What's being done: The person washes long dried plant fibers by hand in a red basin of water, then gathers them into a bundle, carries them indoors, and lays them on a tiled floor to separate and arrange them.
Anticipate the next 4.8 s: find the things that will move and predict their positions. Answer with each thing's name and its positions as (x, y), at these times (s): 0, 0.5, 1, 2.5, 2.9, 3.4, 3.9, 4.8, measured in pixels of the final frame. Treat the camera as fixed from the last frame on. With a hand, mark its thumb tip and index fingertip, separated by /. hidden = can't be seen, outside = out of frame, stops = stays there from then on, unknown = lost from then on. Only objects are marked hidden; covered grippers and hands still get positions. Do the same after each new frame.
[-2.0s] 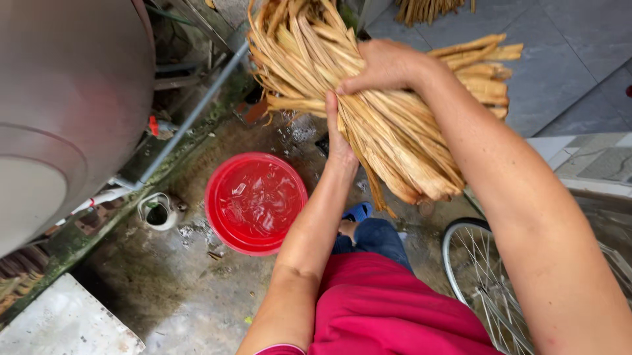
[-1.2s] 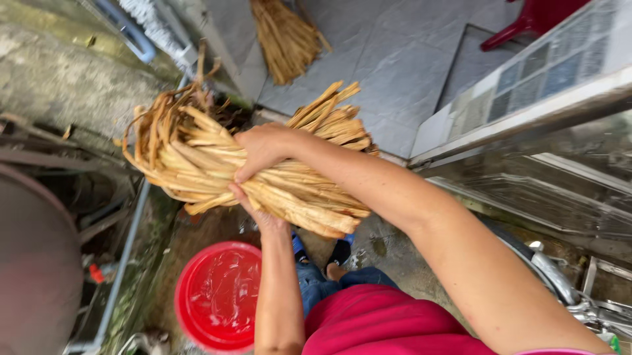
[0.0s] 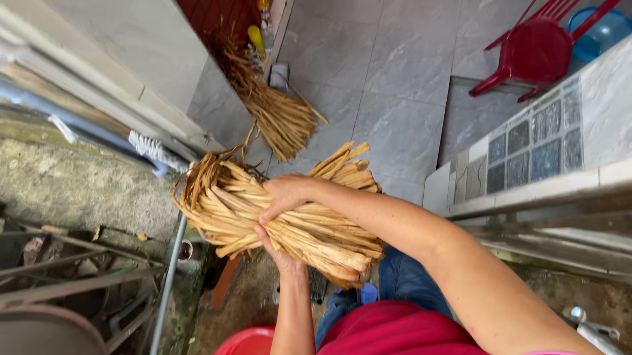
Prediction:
large bundle of dried plant fibers: (272, 217) (293, 132) (317, 1) outside outside outside outside outside
left hand: (253, 229)/(271, 206) (283, 135)/(293, 127) (307, 6)/(316, 7) outside outside outside outside outside
right hand: (265, 224)/(272, 203) (294, 132)/(291, 127) outside outside outside outside outside outside

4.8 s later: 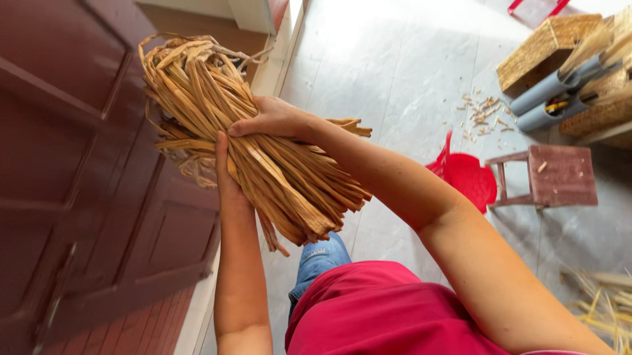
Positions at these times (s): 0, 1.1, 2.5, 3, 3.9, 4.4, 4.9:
large bundle of dried plant fibers: (235, 136) outside outside outside outside outside outside
left hand: (217, 133)/(241, 121) outside outside outside outside outside outside
right hand: (233, 128)/(238, 112) outside outside outside outside outside outside

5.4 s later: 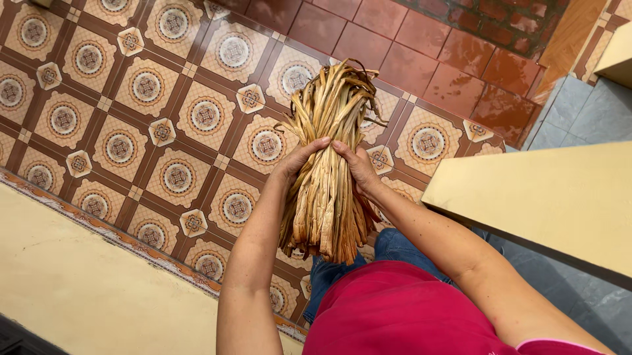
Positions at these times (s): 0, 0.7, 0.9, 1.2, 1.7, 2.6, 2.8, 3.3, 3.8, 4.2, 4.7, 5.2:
large bundle of dried plant fibers: (328, 153) (288, 49) (264, 34) (234, 35) (231, 37) outside outside outside outside outside outside outside
left hand: (327, 143)/(332, 146) (281, 23)/(296, 37) (253, 9)/(271, 23) (220, 8)/(244, 31) (223, 12)/(242, 40) outside outside outside outside outside outside outside
right hand: (339, 145)/(334, 145) (295, 26)/(294, 43) (269, 11)/(269, 30) (232, 8)/(242, 27) (233, 13)/(241, 33) outside outside outside outside outside outside outside

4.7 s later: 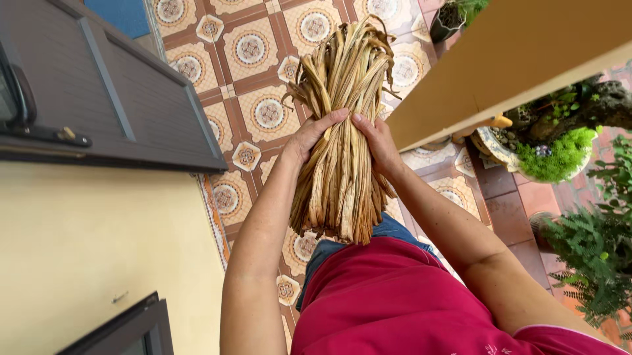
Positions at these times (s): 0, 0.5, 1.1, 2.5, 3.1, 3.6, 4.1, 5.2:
large bundle of dried plant fibers: (346, 128) outside outside outside outside outside outside outside
left hand: (342, 115)/(347, 115) outside/(307, 9) outside outside outside outside outside outside
right hand: (356, 116)/(352, 119) outside/(312, 4) outside outside outside outside outside outside

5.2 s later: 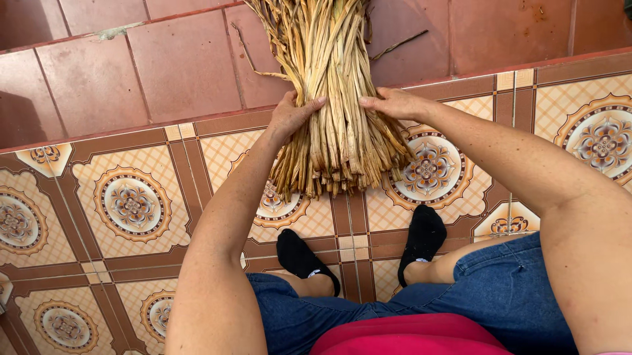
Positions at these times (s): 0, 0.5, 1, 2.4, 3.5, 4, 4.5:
small bunch of dried plant fibers: hidden (281, 104) (276, 96) (302, 81) outside (532, 38) (611, 32)
left hand: (323, 99)/(300, 93) (293, 96)/(285, 93) (284, 74)/(283, 73) (303, 31)/(321, 23) outside (414, 44)/(411, 30) (380, 72)/(383, 64)
right hand: (359, 100)/(369, 95) (366, 97)/(377, 77) (337, 97)/(332, 88) (332, 66)/(325, 79) (459, 79)/(457, 80) (518, 92)/(516, 96) (575, 58)/(566, 62)

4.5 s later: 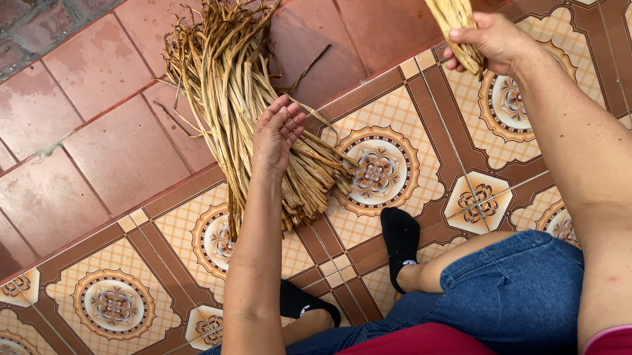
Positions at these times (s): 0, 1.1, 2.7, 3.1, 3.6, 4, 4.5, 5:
small bunch of dried plant fibers: (449, 12) (446, 44) (432, 72) (370, 81) stops
small bunch of dried plant fibers: hidden hidden hidden hidden (219, 142) (195, 140) (192, 146) (197, 144)
left hand: (283, 109)/(286, 99) (297, 123)/(300, 114) (179, 140)/(175, 130) (215, 159)/(203, 160) (236, 157)/(210, 160) (206, 162)/(207, 162) (173, 136)/(184, 125) (202, 127)/(191, 115)
right hand: (451, 32)/(447, 37) (470, 56)/(475, 59) (434, 48)/(444, 54) (301, 126)/(305, 122) (297, 136)/(295, 136) (300, 129)/(297, 129) (257, 153)/(250, 156) (266, 158)/(272, 164)

